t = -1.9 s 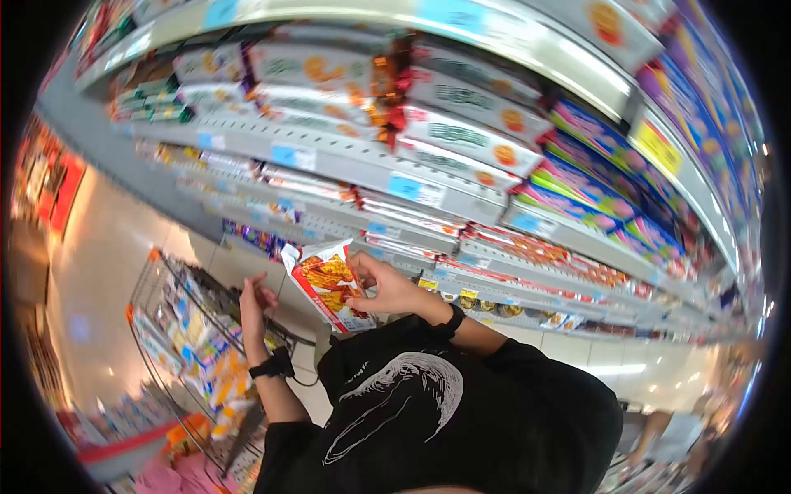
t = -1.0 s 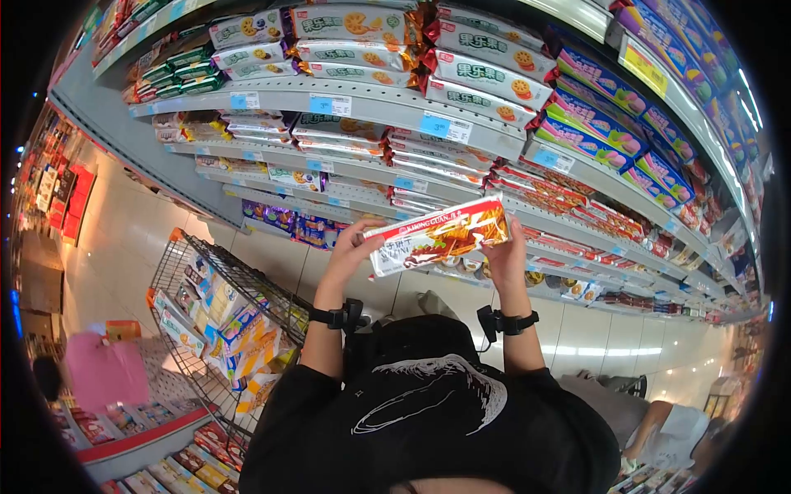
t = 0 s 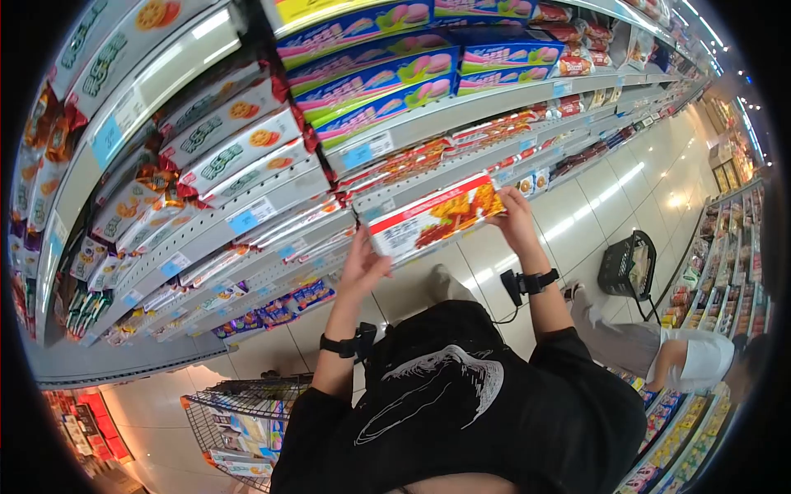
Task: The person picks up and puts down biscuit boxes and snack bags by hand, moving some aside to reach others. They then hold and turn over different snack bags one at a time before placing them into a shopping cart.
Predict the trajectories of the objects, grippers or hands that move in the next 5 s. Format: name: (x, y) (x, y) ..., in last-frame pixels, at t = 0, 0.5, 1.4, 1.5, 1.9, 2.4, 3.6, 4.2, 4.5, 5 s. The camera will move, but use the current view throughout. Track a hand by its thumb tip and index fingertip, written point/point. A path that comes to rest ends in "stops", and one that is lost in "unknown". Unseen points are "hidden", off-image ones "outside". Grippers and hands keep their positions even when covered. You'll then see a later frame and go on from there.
red and white biscuit pack: (435, 217) (517, 128) (501, 125) (500, 126) (496, 127) (494, 129) hidden hidden hidden hidden
left hand: (381, 252)/(365, 225) (493, 156)/(473, 136) (469, 130)/(458, 127) (469, 128)/(460, 124) (464, 130)/(452, 123) (478, 147)/(454, 130) (331, 346)/(333, 340) (270, 437)/(269, 439) (191, 441)/(193, 443) (215, 457)/(219, 457)
right hand: (501, 194)/(497, 195) (561, 117)/(555, 120) (526, 98)/(521, 94) (521, 101)/(518, 97) (519, 102)/(518, 97) (527, 110)/(526, 103) (371, 282)/(371, 282) (272, 416)/(272, 416) (230, 431)/(230, 433) (199, 423)/(200, 424)

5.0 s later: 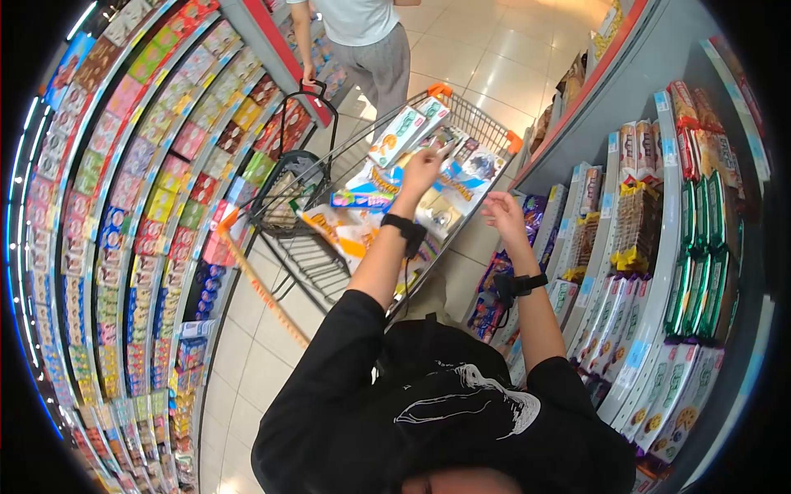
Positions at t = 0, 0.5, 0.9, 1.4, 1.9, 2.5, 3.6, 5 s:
white and orange biscuit pack: (395, 136) (396, 133) (398, 138) (401, 140) (401, 126) (403, 115) (563, 126) (534, 357)
white and orange biscuit pack: (425, 119) (425, 119) (425, 122) (432, 138) (433, 126) (452, 116) (602, 193) (507, 386)
left hand: (440, 159)/(437, 159) (388, 163)/(377, 164) (388, 161)/(380, 165) (388, 157)/(388, 165) (391, 143)/(391, 147) (394, 132)/(392, 137) (561, 126)/(571, 121) (582, 351)/(574, 364)
right hand: (489, 202)/(488, 196) (438, 131)/(454, 127) (434, 114)/(437, 108) (441, 131)/(450, 134) (443, 118)/(442, 120) (466, 114)/(471, 112) (623, 195)/(643, 200) (468, 389)/(478, 397)

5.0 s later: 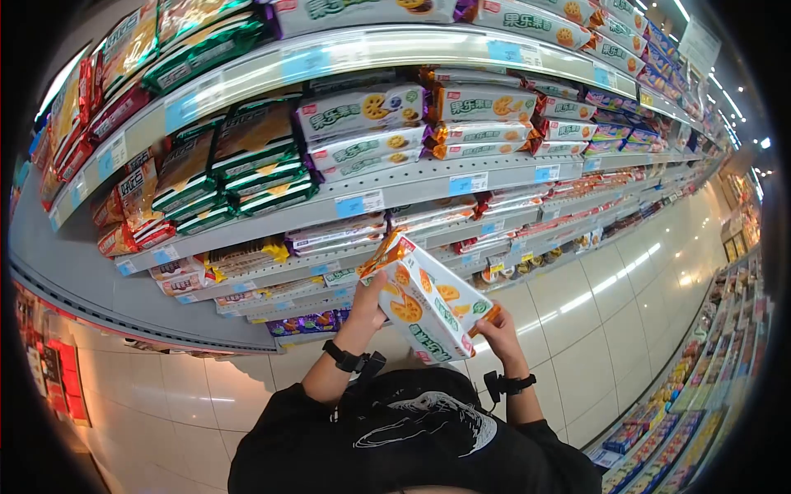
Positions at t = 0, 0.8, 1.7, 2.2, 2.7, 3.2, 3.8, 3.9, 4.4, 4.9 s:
white and orange biscuit pack: (417, 315) (441, 277) (441, 266) (442, 262) (440, 258) (441, 259) (435, 267) stops
white and orange biscuit pack: (445, 287) (446, 214) (449, 210) (447, 209) (440, 208) stops
left hand: (382, 272)/(393, 259) (418, 256)/(417, 239) (432, 243)/(419, 226) (435, 243)/(422, 223) (432, 240)/(419, 220) (434, 240)/(420, 217) (434, 252)/(420, 237) stops
right hand: (473, 325)/(472, 307) (487, 210)/(483, 204) (482, 214)/(485, 206) (478, 211)/(479, 202) (467, 215)/(475, 201) (463, 218)/(472, 204) stops

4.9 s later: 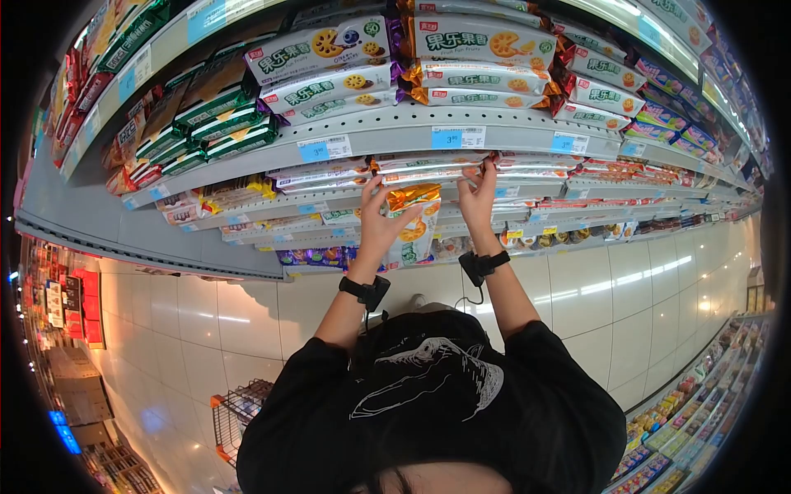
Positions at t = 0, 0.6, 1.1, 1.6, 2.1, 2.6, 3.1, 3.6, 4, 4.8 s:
white and orange biscuit pack: (412, 226) (415, 223) (414, 224) (415, 220) (416, 222) (418, 225) (413, 244) (417, 229) (414, 238) (447, 229)
left hand: (414, 207)/(399, 191) (417, 205)/(402, 188) (417, 206)/(400, 189) (419, 204)/(402, 186) (420, 206)/(403, 190) (418, 209)/(404, 192) (424, 226)/(412, 210) (425, 212)/(411, 197) (417, 217)/(410, 200) (410, 246)/(418, 217)
right hand: (462, 180)/(483, 159) (463, 182)/(481, 161) (457, 183)/(482, 160) (459, 183)/(480, 159) (457, 186)/(483, 161) (458, 187)/(483, 161) (459, 188)/(483, 161) (458, 188)/(484, 162) (462, 208)/(480, 182) (453, 246)/(451, 226)

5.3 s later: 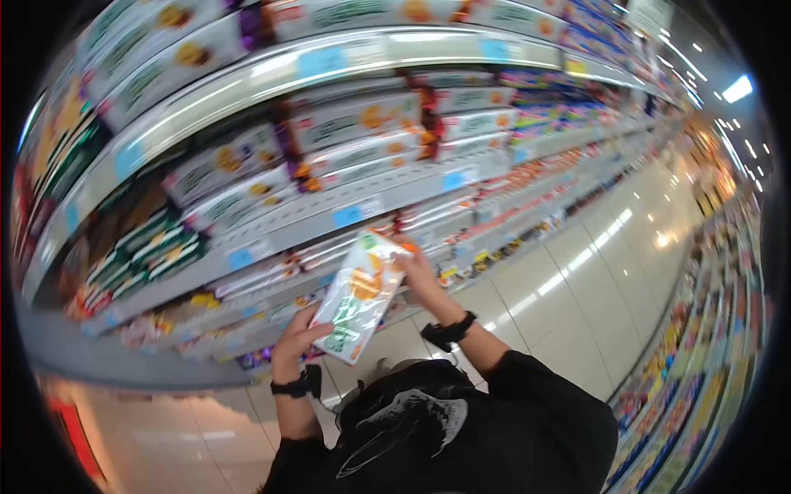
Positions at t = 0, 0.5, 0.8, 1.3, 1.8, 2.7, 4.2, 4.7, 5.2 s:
white and orange biscuit pack: (360, 296) (347, 241) (345, 233) (339, 235) (341, 237) hidden hidden hidden hidden
left hand: (332, 328)/(335, 308) (313, 275)/(294, 254) (305, 257)/(299, 245) (299, 247)/(297, 252) (299, 245)/(291, 250) outside unknown
right hand: (394, 253)/(392, 241) (403, 218)/(398, 215) (401, 215)/(394, 213) (380, 219)/(384, 209) (378, 235)/(401, 206) (189, 477)/(181, 474) unknown

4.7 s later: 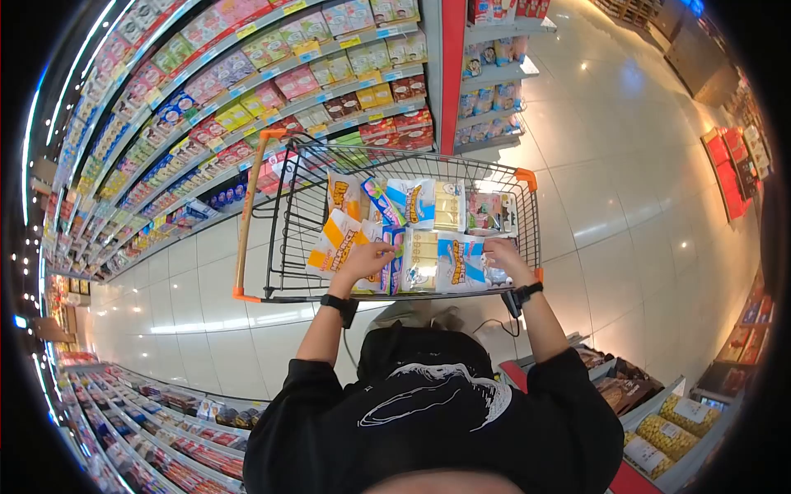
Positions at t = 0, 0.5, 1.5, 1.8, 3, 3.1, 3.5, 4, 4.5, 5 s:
blue macaron biscuit box: (394, 264) (392, 255) (299, 280) (300, 359) (203, 460) (198, 457) (159, 432) (151, 454) (152, 473) (154, 480)
blue macaron biscuit box: (383, 204) (383, 204) (384, 197) (374, 197) (178, 419) (170, 416) (142, 405) (138, 449) (145, 474) outside
left hand: (393, 259)/(392, 253) (400, 238)/(390, 222) (304, 277)/(282, 276) (269, 375)/(271, 368) (196, 461)/(194, 462) (191, 456)/(190, 457) (161, 427)/(156, 426) (154, 449)/(153, 457) (153, 465)/(155, 475) (155, 474)/(158, 486)
right hand: (485, 242)/(479, 238) (479, 260)/(481, 269) (387, 209)/(393, 204) (390, 209)/(385, 206) (191, 426)/(185, 412) (183, 423)/(175, 407) (146, 405)/(142, 399) (134, 437)/(138, 442) (139, 460)/(139, 468) (141, 486)/(143, 493)

